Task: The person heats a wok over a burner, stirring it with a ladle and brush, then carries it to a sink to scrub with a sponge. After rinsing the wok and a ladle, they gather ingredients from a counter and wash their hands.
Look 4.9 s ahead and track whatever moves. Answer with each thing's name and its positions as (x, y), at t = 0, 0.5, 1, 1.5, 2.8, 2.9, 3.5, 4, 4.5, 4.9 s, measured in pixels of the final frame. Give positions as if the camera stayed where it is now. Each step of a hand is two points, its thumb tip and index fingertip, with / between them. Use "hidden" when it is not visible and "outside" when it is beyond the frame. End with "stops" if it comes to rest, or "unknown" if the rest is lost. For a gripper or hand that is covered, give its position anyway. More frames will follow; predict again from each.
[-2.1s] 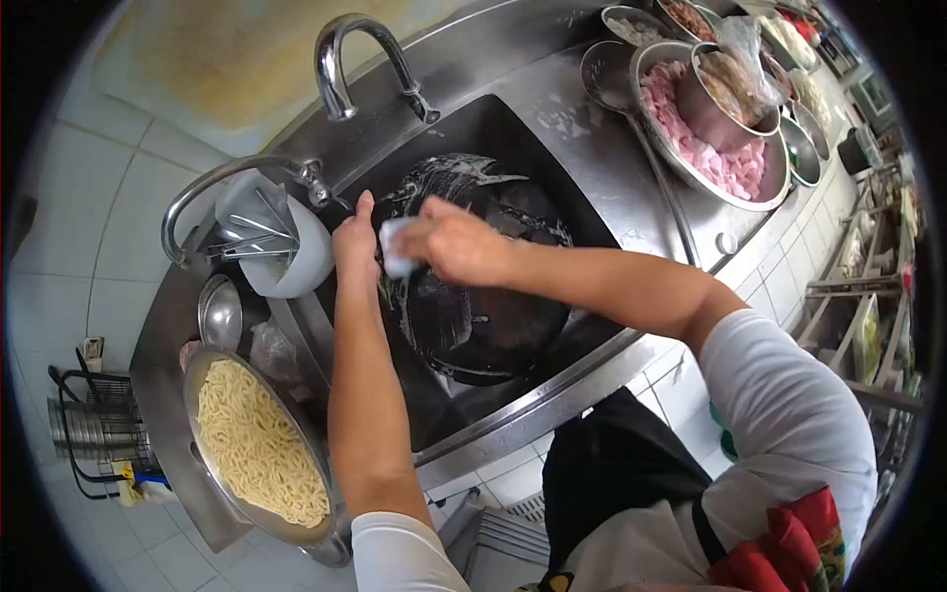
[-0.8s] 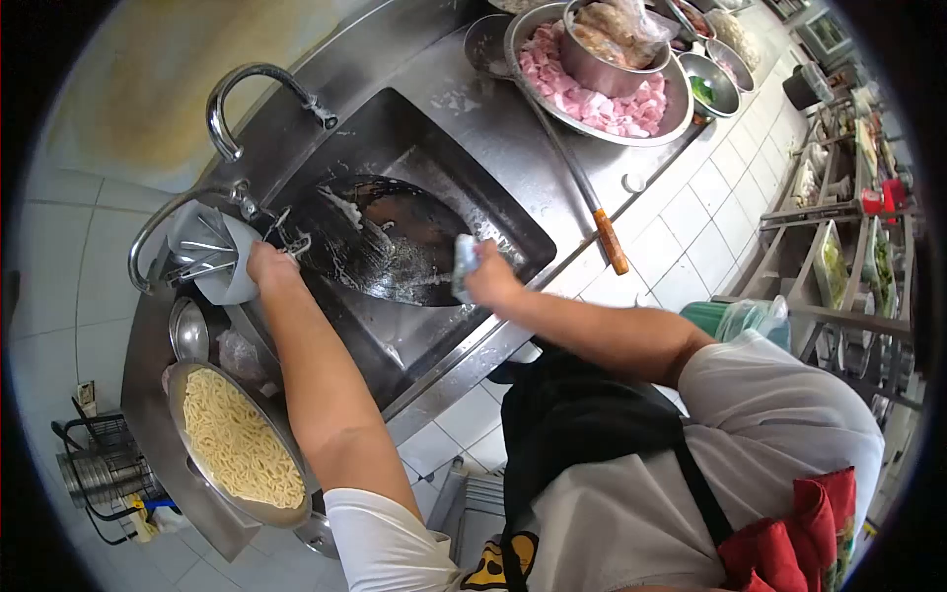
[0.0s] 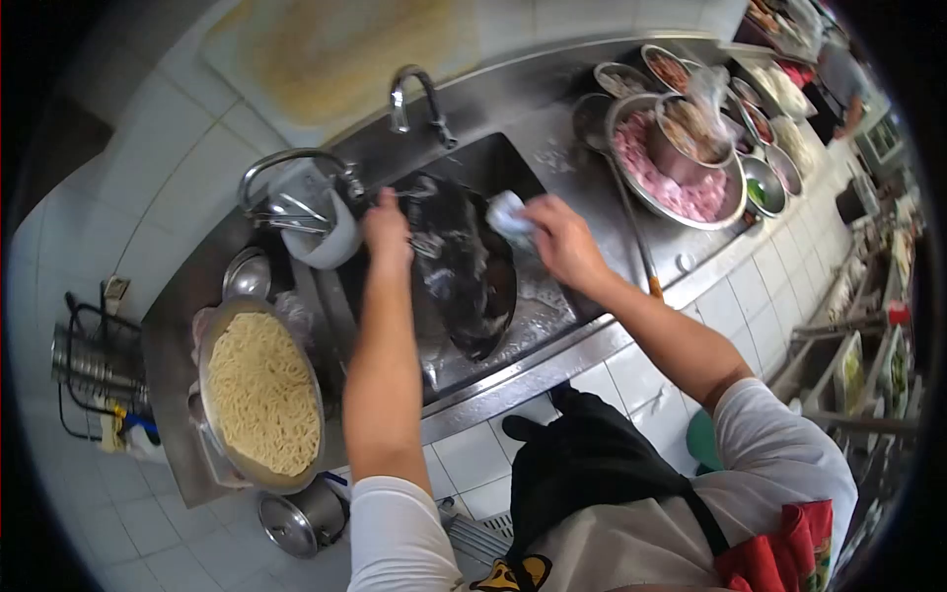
black two-handled wok: (459, 266) (506, 297) (496, 283) (476, 250) (463, 280) (458, 275) (420, 285) (480, 256) (446, 268) (457, 266)
scouring sponge: (509, 216) (400, 221) (313, 230) stops
left hand: (390, 188)/(402, 218) (483, 258)/(477, 272) (484, 224)/(469, 248) (460, 192)/(443, 211) (438, 212)/(433, 222) (426, 211)/(420, 223) (446, 188)/(402, 198) (411, 191)/(384, 216) (460, 167)/(424, 162) (410, 201)/(390, 172)
right hand: (544, 231)/(520, 213) (436, 140)/(431, 131) (397, 166)/(395, 178) (424, 164)/(426, 159) (407, 166)/(409, 181) (409, 183)/(414, 186) (461, 179)/(474, 189) (585, 184)/(579, 212) (567, 186)/(572, 205) (423, 169)/(444, 179)

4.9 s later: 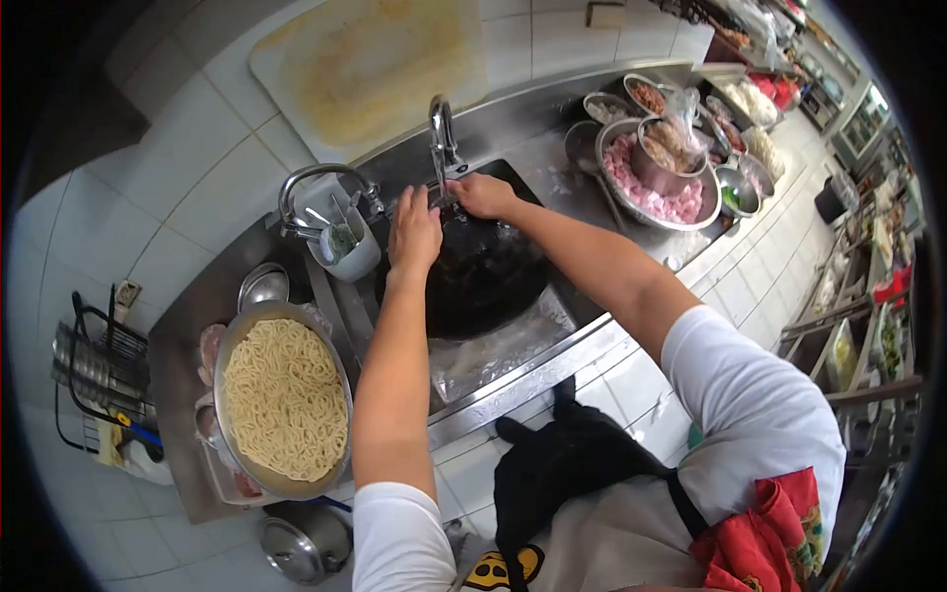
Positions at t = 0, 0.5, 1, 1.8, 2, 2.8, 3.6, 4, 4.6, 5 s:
black two-handled wok: (476, 269) (454, 294) (477, 281) (462, 294) (452, 313) (538, 282) (459, 246) (461, 288) (499, 275) (493, 271)
left hand: (437, 211)/(419, 186) (379, 249)/(378, 264) (418, 219)/(418, 219) (422, 293)/(417, 312) (386, 309)/(388, 334) (391, 386)/(400, 380) (352, 314)/(357, 314) (382, 267)/(364, 293) (446, 212)/(431, 219) (435, 209)/(421, 209)
right hand: (446, 185)/(462, 196) (424, 219)/(423, 222) (406, 192)/(406, 205) (448, 250)/(449, 248) (461, 247)/(467, 238) (552, 132)/(566, 138) (556, 189)/(560, 186) (417, 207)/(409, 216) (446, 199)/(442, 210) (401, 194)/(401, 201)

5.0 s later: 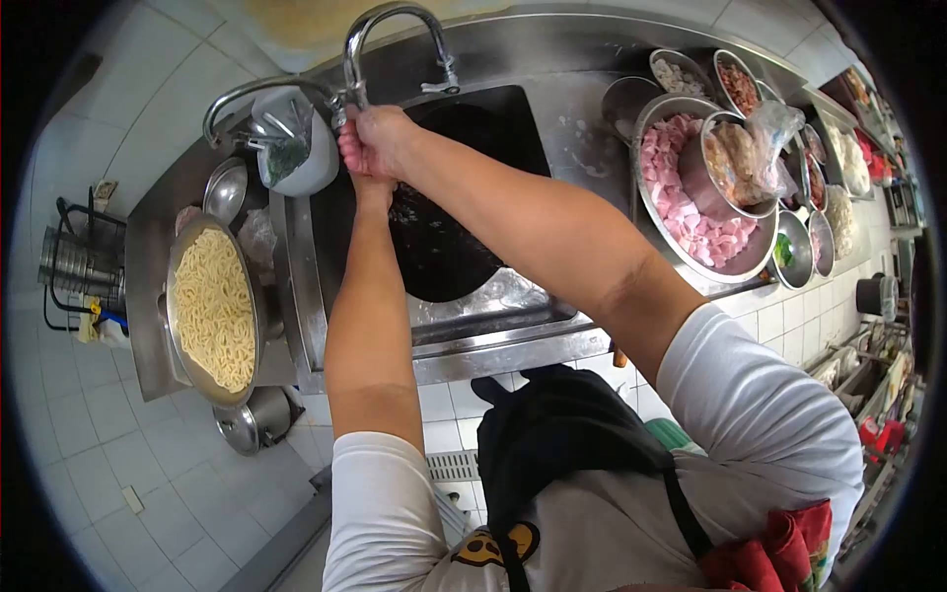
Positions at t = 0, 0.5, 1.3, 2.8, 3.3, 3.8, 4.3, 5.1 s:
black two-handled wok: (447, 229) (447, 250) (441, 239) (444, 335) outside outside outside outside
left hand: (393, 140)/(381, 135) (388, 172)/(387, 189) (382, 175)/(375, 180) (393, 257)/(341, 261) unknown
right hand: (346, 120)/(341, 131) (367, 120)/(360, 134) (352, 134)/(359, 151) (672, 437)/(685, 417) (611, 553)/(615, 549) (567, 590)/(566, 588) outside outside

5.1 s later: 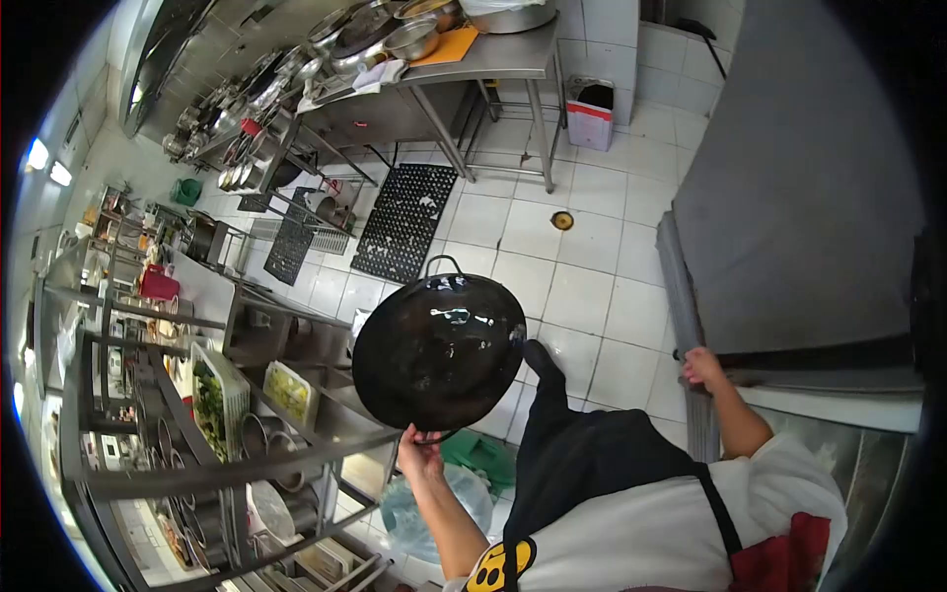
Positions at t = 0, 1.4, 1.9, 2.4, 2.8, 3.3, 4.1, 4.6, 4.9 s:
black two-handled wok: (438, 352) (336, 18) (360, 24) hidden hidden hidden hidden hidden hidden
left hand: (408, 425)/(412, 434) (312, 36)/(311, 38) (330, 47)/(334, 49) (425, 14)/(440, 19) (583, 161)/(578, 158) (675, 579)/(683, 574) outside outside outside
right hand: (685, 353)/(686, 357) (553, 237)/(551, 242) (473, 243)/(474, 249) (481, 333)/(465, 339) (509, 518)/(516, 501) (428, 484)/(431, 480) outside outside outside

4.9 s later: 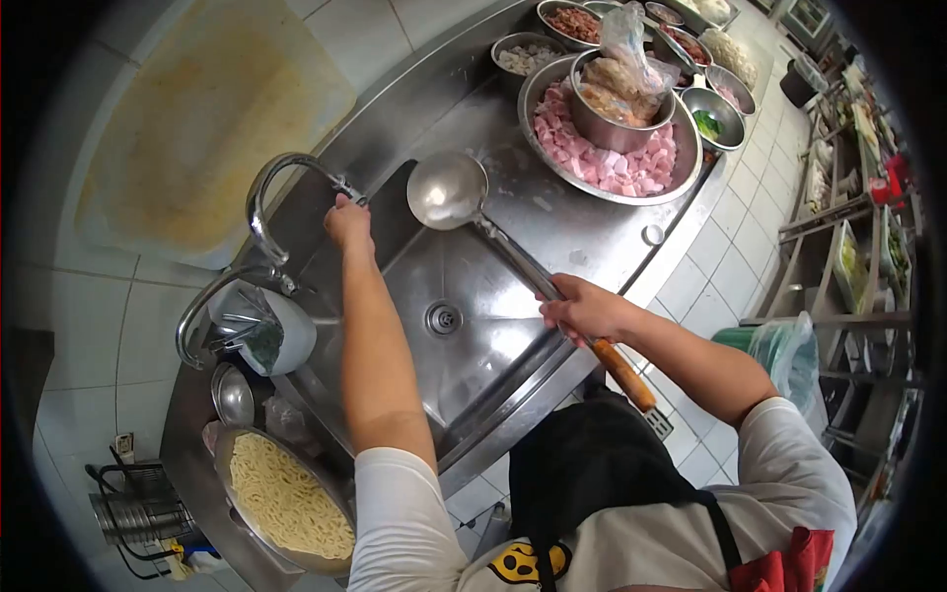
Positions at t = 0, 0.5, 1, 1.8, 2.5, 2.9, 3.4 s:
steel ladle with wooden handle: (525, 266) (486, 355) (417, 309) (365, 278) (394, 313) (441, 308) (492, 309)
left hand: (342, 193)/(354, 203) (397, 271)/(395, 272) (400, 279)/(410, 281) (319, 226)/(344, 233) (391, 376)/(395, 372) (396, 296)/(387, 282) (388, 260)/(393, 260)
right hand: (548, 312)/(544, 304) (496, 380)/(506, 384) (426, 344)/(434, 349) (355, 255)/(334, 263) (387, 317)/(386, 318) (469, 324)/(470, 306) (510, 331)/(506, 334)

